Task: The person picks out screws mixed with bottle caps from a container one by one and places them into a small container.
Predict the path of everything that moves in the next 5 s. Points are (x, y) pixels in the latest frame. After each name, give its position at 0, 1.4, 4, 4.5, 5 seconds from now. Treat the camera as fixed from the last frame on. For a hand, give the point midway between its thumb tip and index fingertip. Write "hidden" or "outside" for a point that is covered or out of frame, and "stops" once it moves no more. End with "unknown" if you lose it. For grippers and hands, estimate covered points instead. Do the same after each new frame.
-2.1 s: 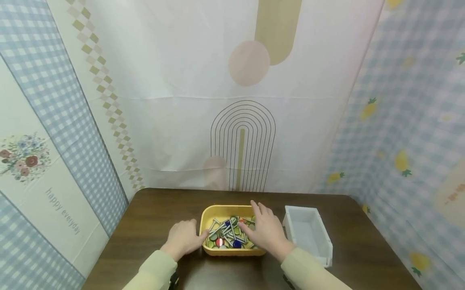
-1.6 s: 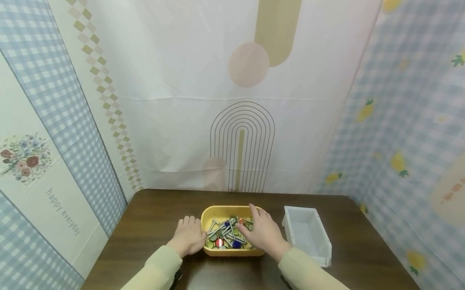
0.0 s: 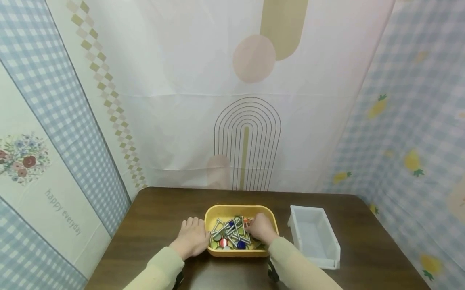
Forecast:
long silver screw: (248, 233) (252, 223) hidden hidden hidden

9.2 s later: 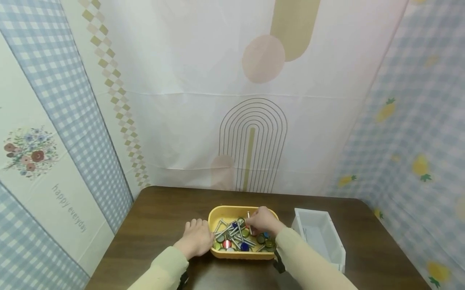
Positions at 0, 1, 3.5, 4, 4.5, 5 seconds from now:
long silver screw: (250, 222) (283, 213) hidden (311, 241) stops
right hand: (250, 225) (284, 212) unknown

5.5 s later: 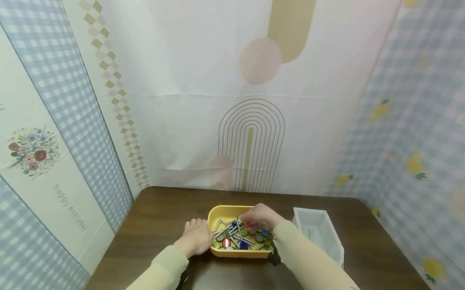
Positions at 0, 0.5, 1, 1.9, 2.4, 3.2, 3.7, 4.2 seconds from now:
long silver screw: (240, 230) (240, 230) (240, 232) (246, 225) (259, 220) (280, 212) (298, 213) (308, 226)
right hand: (244, 220) (240, 226) (241, 229) (248, 225) (259, 217) (280, 209) (299, 211) (312, 227)

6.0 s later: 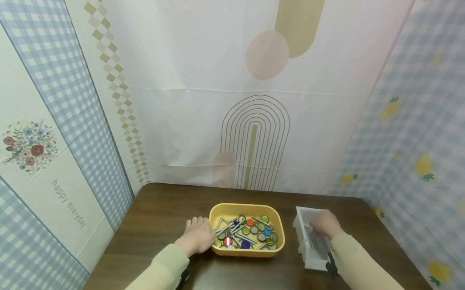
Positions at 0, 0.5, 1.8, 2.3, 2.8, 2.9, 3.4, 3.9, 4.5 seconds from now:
long silver screw: (260, 221) (260, 221) (260, 223) (260, 222) (257, 217) (257, 216) (258, 217) (263, 212) (281, 208)
right hand: (317, 227) (301, 211) (257, 221) (261, 221) (257, 216) (257, 215) (258, 214) (262, 208) (281, 205)

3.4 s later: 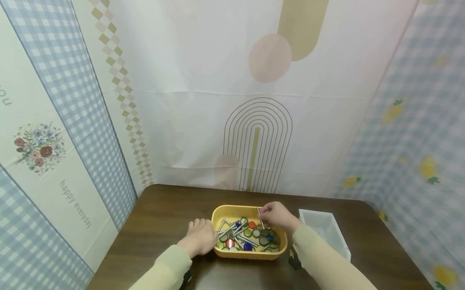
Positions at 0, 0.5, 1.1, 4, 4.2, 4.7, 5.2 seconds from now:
long silver screw: (261, 218) (265, 213) (284, 210) (319, 242) stops
right hand: (260, 215) (265, 209) (284, 206) (312, 221) (293, 216) (261, 223) (250, 235)

